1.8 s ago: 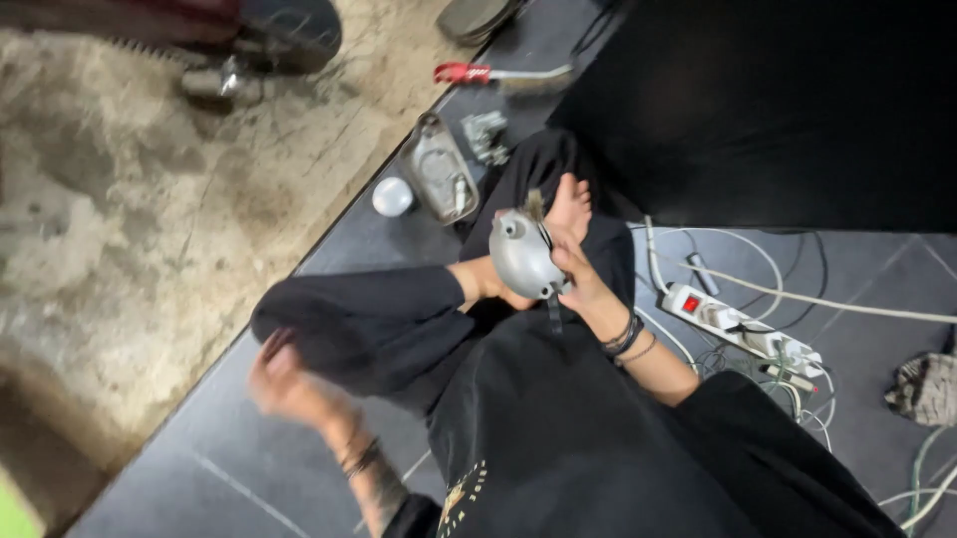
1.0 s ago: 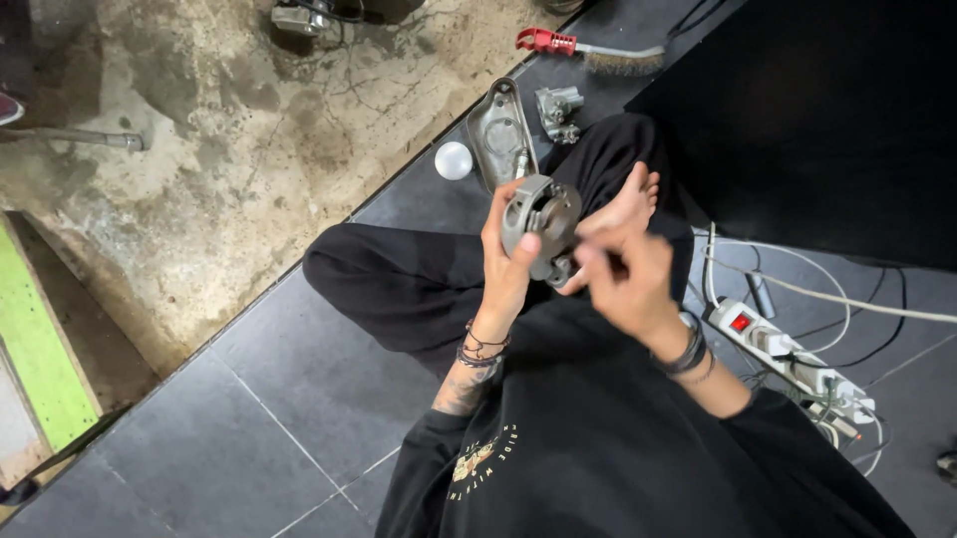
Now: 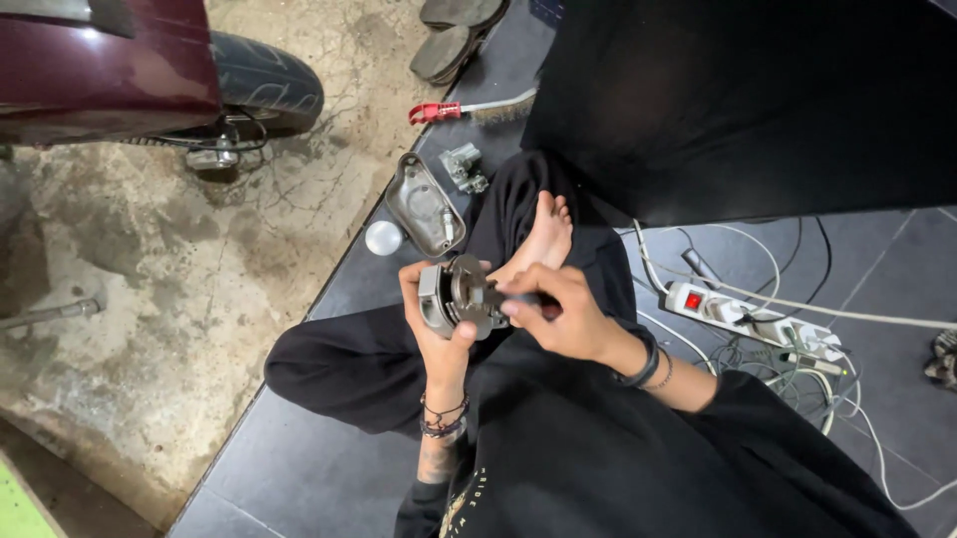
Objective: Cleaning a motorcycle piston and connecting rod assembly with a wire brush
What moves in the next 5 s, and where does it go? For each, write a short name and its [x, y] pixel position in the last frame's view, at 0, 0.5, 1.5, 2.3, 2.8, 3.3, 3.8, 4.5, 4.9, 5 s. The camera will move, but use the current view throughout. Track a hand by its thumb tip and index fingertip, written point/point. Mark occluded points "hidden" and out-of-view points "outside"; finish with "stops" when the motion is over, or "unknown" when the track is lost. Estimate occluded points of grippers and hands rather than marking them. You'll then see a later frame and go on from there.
grey metal housing with round disc: [458, 297] [457, 297] [441, 285] [462, 269] [466, 269] [463, 283] [458, 288] [441, 295] [445, 299] [434, 303]
small black-handled wire brush: [526, 303] [517, 284] [508, 297] [521, 285] [526, 281] [521, 271] [511, 271] [526, 302] [524, 267] [524, 299]
left hand: [476, 332]/[440, 271] [469, 328]/[424, 257] [466, 309]/[421, 244] [470, 282]/[442, 227] [500, 285]/[458, 219] [487, 298]/[450, 233] [477, 307]/[441, 239] [452, 305]/[435, 242] [462, 310]/[435, 247] [452, 312]/[430, 246]
right hand: [502, 306]/[504, 289] [491, 282]/[490, 270] [480, 299]/[480, 285] [499, 287]/[500, 273] [506, 277]/[502, 265] [506, 269]/[507, 261] [499, 270]/[499, 256] [507, 303]/[516, 295] [510, 278]/[515, 270] [506, 302]/[515, 292]

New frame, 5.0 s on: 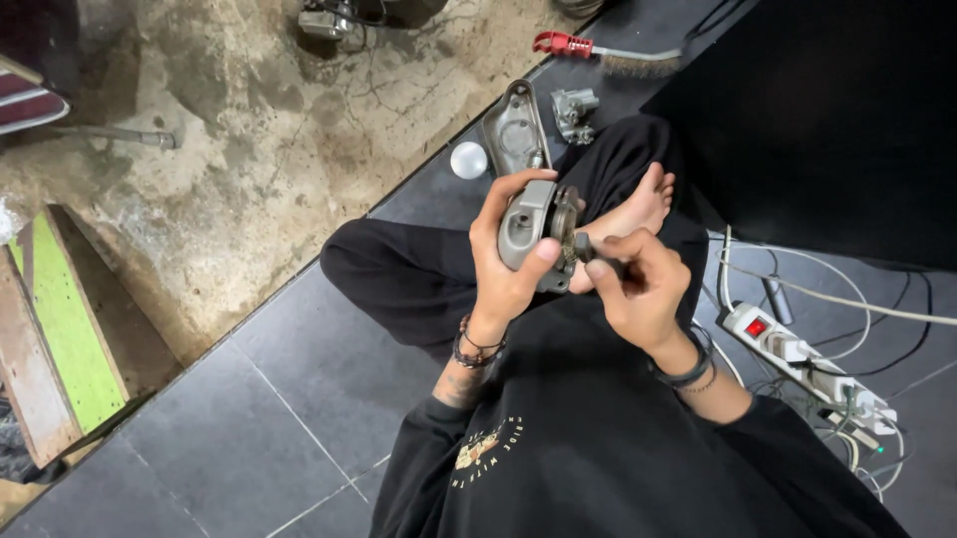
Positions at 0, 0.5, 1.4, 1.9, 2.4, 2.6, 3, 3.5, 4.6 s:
grey metal housing with round disc: [537, 230] [547, 237] [526, 242] [505, 232] [488, 234] [498, 237] [485, 238] [489, 221] [495, 233]
small black-handled wire brush: [610, 262] [617, 261] [597, 260] [588, 262] [574, 267] [574, 247] [584, 256] [576, 258] [581, 274]
left hand: [558, 245]/[550, 171] [557, 249]/[559, 177] [526, 240]/[538, 186] [496, 225]/[510, 176] [480, 234]/[496, 181] [500, 243]/[503, 186] [487, 241]/[495, 188] [490, 222]/[502, 175] [484, 232]/[497, 182]
right hand: [592, 259]/[602, 252] [603, 263]/[615, 254] [598, 260]/[606, 262] [567, 259]/[578, 249] [556, 270]/[572, 260] [556, 237]/[574, 227] [567, 254]/[577, 248] [559, 259]/[571, 250] [561, 275]/[574, 263]

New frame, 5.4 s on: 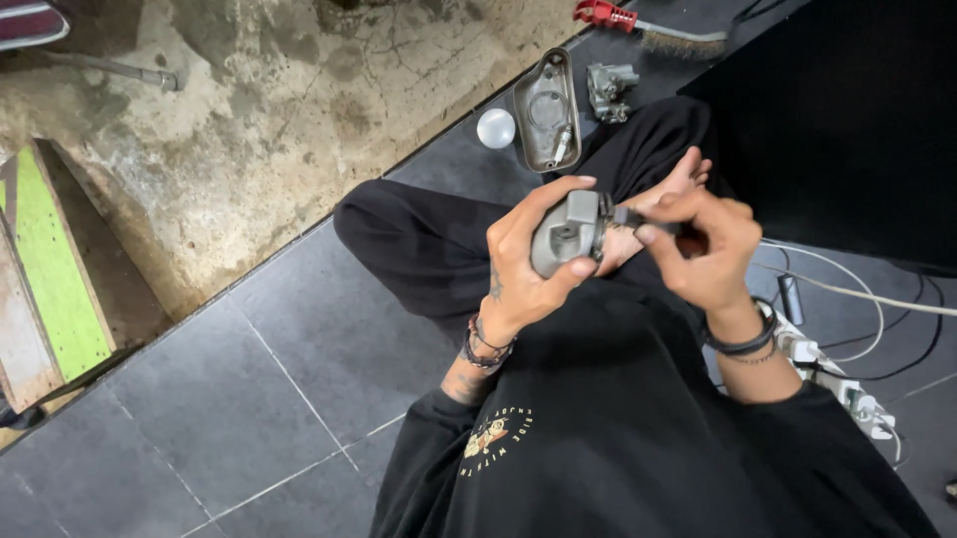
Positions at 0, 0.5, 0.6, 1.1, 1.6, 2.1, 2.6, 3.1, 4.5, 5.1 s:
grey metal housing with round disc: [570, 233] [579, 235] [572, 233] [571, 229] [560, 222] [547, 219] [550, 216] [548, 221] [576, 236] [559, 229]
small black-handled wire brush: [661, 226] [660, 229] [655, 249] [660, 232] [653, 216] [660, 169] [635, 187] [636, 182] [643, 222] [638, 241]
left hand: [594, 270]/[585, 180] [604, 271]/[594, 178] [593, 266]/[587, 181] [594, 251]/[585, 176] [581, 233]/[574, 171] [564, 239]/[563, 163] [537, 208]/[559, 151] [548, 223]/[568, 160] [543, 202]/[582, 174] [550, 223]/[555, 181]
right hand: [641, 229]/[651, 216] [644, 235]/[655, 226] [634, 249]/[644, 239] [642, 228]/[649, 221] [624, 205]/[629, 197] [647, 159]/[647, 165] [574, 254]/[609, 212] [583, 243]/[620, 198] [629, 217]/[631, 201] [604, 240]/[618, 228]

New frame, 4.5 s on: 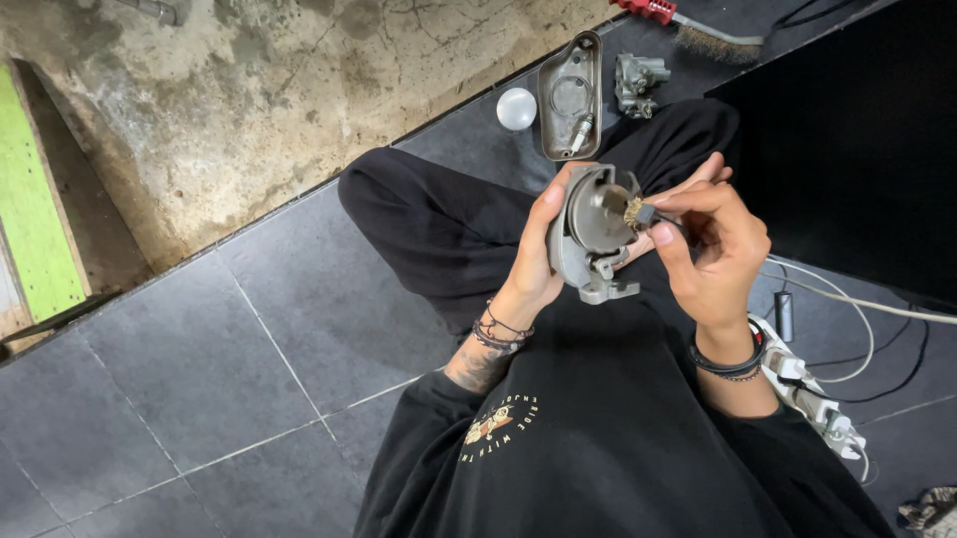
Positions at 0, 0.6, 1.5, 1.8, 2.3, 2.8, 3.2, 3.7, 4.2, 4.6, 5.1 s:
grey metal housing with round disc: [592, 230] [581, 222] [554, 225] [553, 225] [575, 234] [556, 220] [570, 230] [596, 233] [632, 252] [691, 280] [682, 283]
small black-handled wire brush: [667, 224] [657, 243] [627, 254] [628, 254] [641, 259] [625, 265] [670, 220] [693, 202] [738, 243] [773, 319] outside
left hand: [563, 191]/[606, 166] [575, 215]/[582, 170] [553, 210]/[560, 186] [551, 211]/[558, 189] [577, 205]/[595, 196] [510, 170]/[563, 178] [554, 168]/[586, 150] [573, 169]/[602, 158] [622, 182]/[652, 183] [705, 225]/[736, 229] [689, 252]/[726, 230]
right hand: [655, 217]/[657, 201] [623, 238]/[637, 227] [613, 247]/[627, 245] [614, 245]/[626, 246] [620, 252]/[643, 244] [600, 258]/[616, 253] [655, 225]/[651, 205] [636, 211]/[670, 194] [702, 226]/[734, 227] [721, 312]/[786, 278] outside

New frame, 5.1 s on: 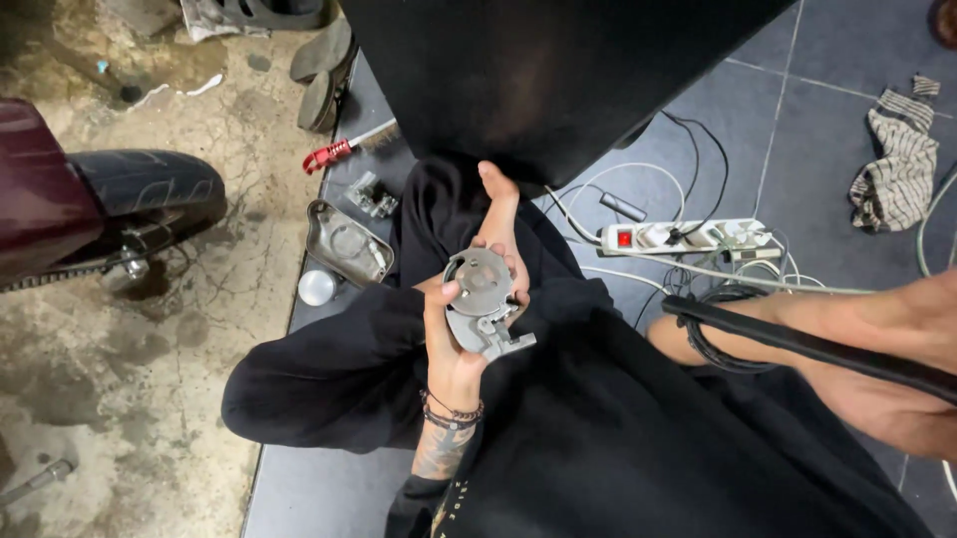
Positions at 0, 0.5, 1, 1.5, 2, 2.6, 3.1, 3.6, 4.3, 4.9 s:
grey metal housing with round disc: [483, 300] [456, 293] [452, 297] [466, 290] [456, 289] [449, 298] [440, 305] [428, 313] [400, 331] [399, 350]
small black-handled wire brush: [837, 354] [504, 279] [504, 286] [510, 259] [509, 282] [502, 290] [498, 297] [469, 271] [455, 264] [440, 278]
left hand: [456, 286]/[474, 242] [462, 298]/[424, 252] [469, 303]/[420, 263] [487, 293]/[437, 255] [476, 292]/[424, 251] [463, 301]/[404, 251] [452, 303]/[393, 258] [437, 307]/[384, 271] [382, 319]/[361, 283] [387, 342]/[374, 295]
right hand: [810, 200]/[856, 222] [498, 278]/[507, 264] [481, 288]/[490, 281] [491, 259]/[493, 256] [488, 285]/[497, 285] [486, 296]/[496, 294] [477, 305]/[488, 300] [449, 279]/[458, 273] [433, 312]/[442, 306] [439, 328]/[441, 321]

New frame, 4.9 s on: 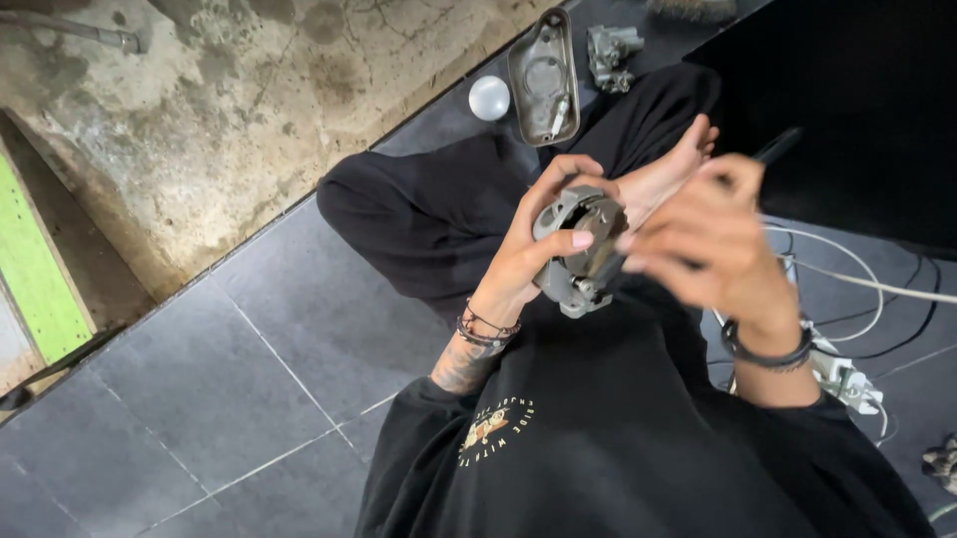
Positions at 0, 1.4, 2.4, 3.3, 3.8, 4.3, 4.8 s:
grey metal housing with round disc: [579, 248] [563, 263] [585, 293] [608, 294] [555, 247] [536, 206] [552, 210]
small black-handled wire brush: [673, 218] [685, 233] [679, 228] [697, 211] [637, 235] [591, 194] [605, 188]
left hand: [588, 236]/[596, 174] [576, 290]/[533, 160] [630, 322]/[581, 228] [613, 331]/[610, 192] [534, 222]/[554, 182] [510, 172]/[533, 157] [553, 187]/[556, 160]
right hand: [622, 258]/[627, 254] [666, 271]/[666, 233] [655, 271]/[666, 225] [712, 229]/[684, 180] [634, 242]/[629, 219] [567, 201]/[567, 182] [595, 188]/[593, 175]

